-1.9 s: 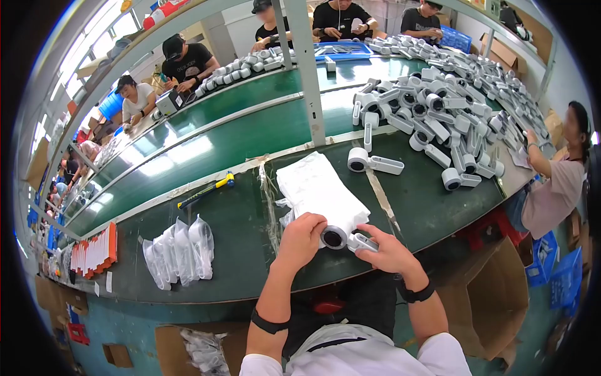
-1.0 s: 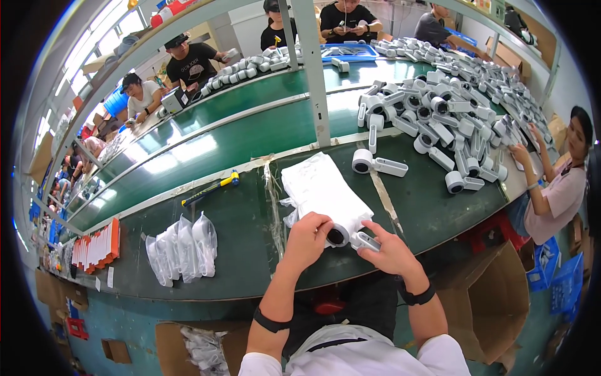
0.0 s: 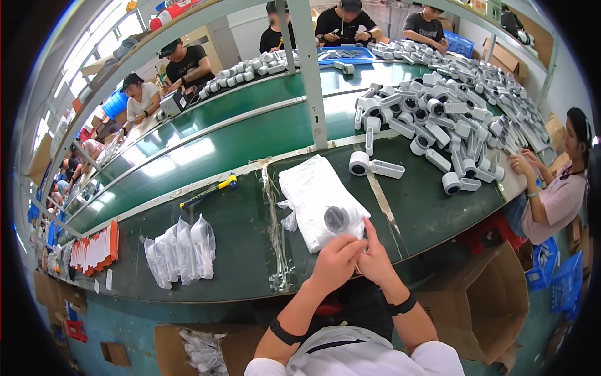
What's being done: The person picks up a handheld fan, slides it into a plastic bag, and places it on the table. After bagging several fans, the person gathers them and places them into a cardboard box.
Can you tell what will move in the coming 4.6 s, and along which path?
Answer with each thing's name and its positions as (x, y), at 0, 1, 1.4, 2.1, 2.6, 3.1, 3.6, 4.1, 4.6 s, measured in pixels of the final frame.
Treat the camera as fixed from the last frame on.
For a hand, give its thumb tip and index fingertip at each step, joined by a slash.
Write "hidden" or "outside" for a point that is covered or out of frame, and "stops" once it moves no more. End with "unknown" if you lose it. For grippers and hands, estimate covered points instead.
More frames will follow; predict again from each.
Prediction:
white handheld fan: (346, 230) (314, 249) (277, 249) (220, 240) stops
clear plastic bag: (343, 224) (314, 245) (284, 246) (221, 240) stops
white handheld fan: (373, 166) (373, 166) (373, 166) (373, 166) (373, 166) (378, 171) (402, 220) (386, 236) (368, 234)
left hand: (359, 250)/(363, 243) (315, 245)/(322, 238) (290, 260)/(285, 244) (234, 260)/(218, 254) (277, 263)/(266, 252) (297, 254)/(289, 243) (340, 235)/(337, 230) (336, 232)/(333, 229) unknown
right hand: (351, 247)/(365, 219) (340, 246)/(337, 243) (326, 271)/(325, 266) (336, 261)/(335, 261) (383, 198)/(387, 188) (388, 184)/(392, 174) (398, 238)/(396, 226) (374, 249)/(379, 238) (358, 248)/(363, 243)

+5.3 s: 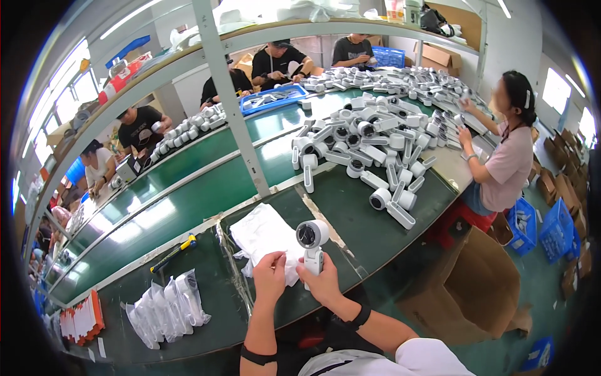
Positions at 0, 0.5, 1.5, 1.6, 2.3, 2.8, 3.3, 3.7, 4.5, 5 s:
white handheld fan: (313, 252) (316, 242) (330, 251) (329, 251) (343, 257) (305, 293) (304, 282) (335, 283) (302, 284) (304, 283)
left hand: (285, 257)/(284, 254) (294, 257)/(293, 255) (289, 256)/(288, 255) (289, 256)/(288, 255) (287, 257)/(286, 257) (286, 271)/(286, 270) (282, 274)/(282, 275) (321, 268)/(315, 261) (271, 276)/(271, 266) (272, 278)/(271, 266)
right hand: (299, 266)/(306, 259) (303, 258)/(310, 250) (311, 271)/(325, 253) (309, 271)/(324, 252) (331, 273)/(339, 260) (318, 300)/(307, 266) (316, 289)/(310, 264) (325, 273)/(325, 253) (306, 285)/(303, 262) (308, 287)/(307, 262)

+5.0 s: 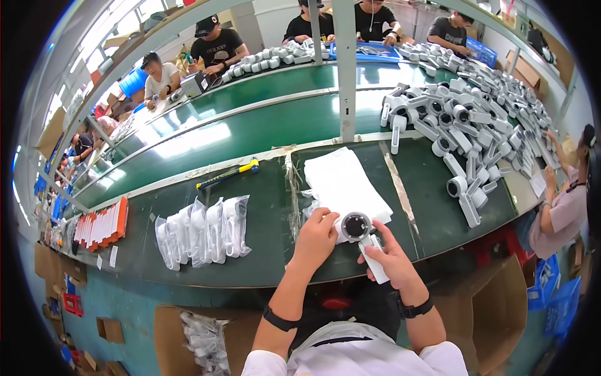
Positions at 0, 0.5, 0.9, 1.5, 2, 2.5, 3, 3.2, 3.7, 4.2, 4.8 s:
white handheld fan: (366, 243) (362, 236) (369, 232) (352, 226) (353, 237) (359, 230) (377, 221) (371, 222) (339, 239) (325, 234) (252, 226)
clear plastic bag: (346, 197) (349, 197) (354, 212) (342, 217) (336, 218) (345, 215) (373, 214) (372, 218) (337, 236) (323, 232) (253, 228)
left hand: (333, 228)/(337, 214) (336, 229)/(336, 223) (356, 248)/(359, 246) (349, 240)/(349, 234) (359, 236)/(358, 233) (357, 242)/(357, 233) (359, 249)/(357, 246) (366, 262)/(364, 260) (335, 243)/(341, 234) (328, 239)/(330, 225) (266, 245)/(243, 238)
right hand: (369, 248)/(373, 222) (366, 249)/(374, 221) (370, 242)/(382, 219) (353, 244)/(372, 216) (356, 250)/(376, 217) (362, 242)/(370, 219) (371, 234)/(378, 215) (368, 234)/(378, 215) (351, 243)/(346, 232) (351, 246)/(343, 237) (339, 257)/(339, 255)

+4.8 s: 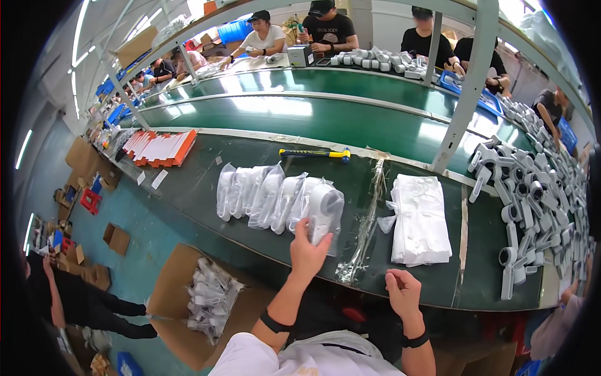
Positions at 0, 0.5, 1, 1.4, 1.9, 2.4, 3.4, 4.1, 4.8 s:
white handheld fan: (304, 200) (304, 200) (304, 200) (304, 200) (304, 200) (306, 197) (311, 194) (317, 191) (325, 184)
clear plastic bag: (304, 200) (304, 200) (304, 200) (304, 200) (304, 200) (307, 198) (312, 195) (318, 192) (325, 185)
clear plastic bag: (325, 214) (338, 216) (328, 213) (324, 216) stops
bunch of bagged white fans: (278, 197) (278, 197) (278, 197) (278, 197) (278, 193) (280, 192) (284, 189) (294, 187) (298, 182)
left hand: (328, 235)/(308, 219) (327, 238)/(316, 223) (318, 241)/(305, 232) (276, 213)/(256, 202) (302, 219)/(275, 192) (295, 217)/(276, 197) (298, 213)/(278, 200) (300, 211)/(284, 196) (315, 206)/(297, 194)

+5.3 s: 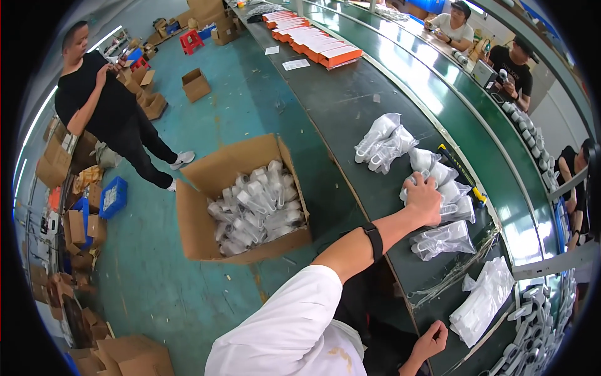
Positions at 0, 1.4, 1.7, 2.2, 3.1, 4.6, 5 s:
white handheld fan: (442, 241) (442, 241) (442, 241) (442, 241) (445, 234) (410, 159) (403, 161)
clear plastic bag: (444, 242) (444, 242) (444, 242) (444, 242) (448, 236) (412, 161) (404, 163)
bunch of bagged white fans: (439, 186) (232, 219) (231, 223) (229, 216) hidden hidden hidden
left hand: (430, 216)/(428, 201) (232, 217)/(223, 227) (235, 225)/(229, 235) (242, 178)/(233, 175) (431, 256)/(445, 228) (401, 168)/(389, 141) (394, 171)/(382, 139)
right hand: (439, 322)/(437, 323) (445, 327)/(443, 333) (442, 328)/(442, 333) (435, 317)/(433, 320) (427, 316)/(427, 319) stops

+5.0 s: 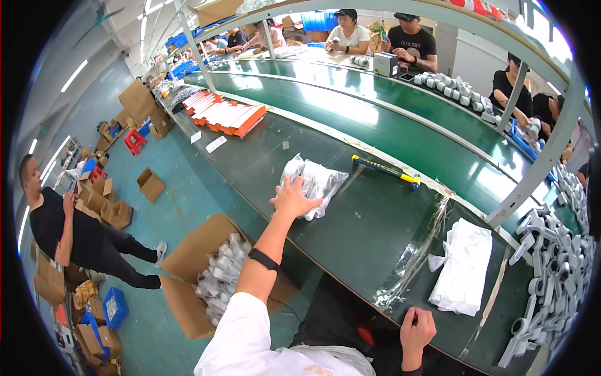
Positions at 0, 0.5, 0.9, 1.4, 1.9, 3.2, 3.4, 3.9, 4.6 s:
bunch of bagged white fans: (311, 184) (310, 185) (311, 184) (310, 183) (316, 181) (230, 317) (228, 318) hidden hidden
left hand: (319, 201)/(300, 179) (311, 206)/(303, 183) (309, 201)/(292, 181) (310, 201)/(295, 188) (313, 197)/(303, 187) (230, 332)/(224, 321) (226, 336)/(221, 325) (209, 266)/(207, 262) (353, 242)/(353, 234)

